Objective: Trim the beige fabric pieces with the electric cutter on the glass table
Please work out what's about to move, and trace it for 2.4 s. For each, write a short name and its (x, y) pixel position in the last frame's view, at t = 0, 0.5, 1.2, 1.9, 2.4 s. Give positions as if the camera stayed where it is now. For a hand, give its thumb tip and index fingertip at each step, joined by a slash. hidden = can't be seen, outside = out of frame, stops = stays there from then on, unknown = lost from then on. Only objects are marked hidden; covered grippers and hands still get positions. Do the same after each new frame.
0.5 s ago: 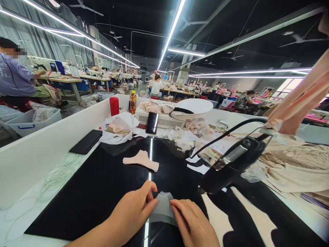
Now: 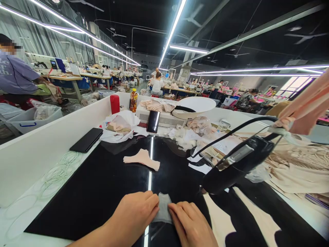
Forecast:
left hand: (154, 204)/(153, 213) (154, 206)/(153, 214) (152, 208)/(152, 216) (162, 210)/(164, 211) (171, 231)/(171, 212)

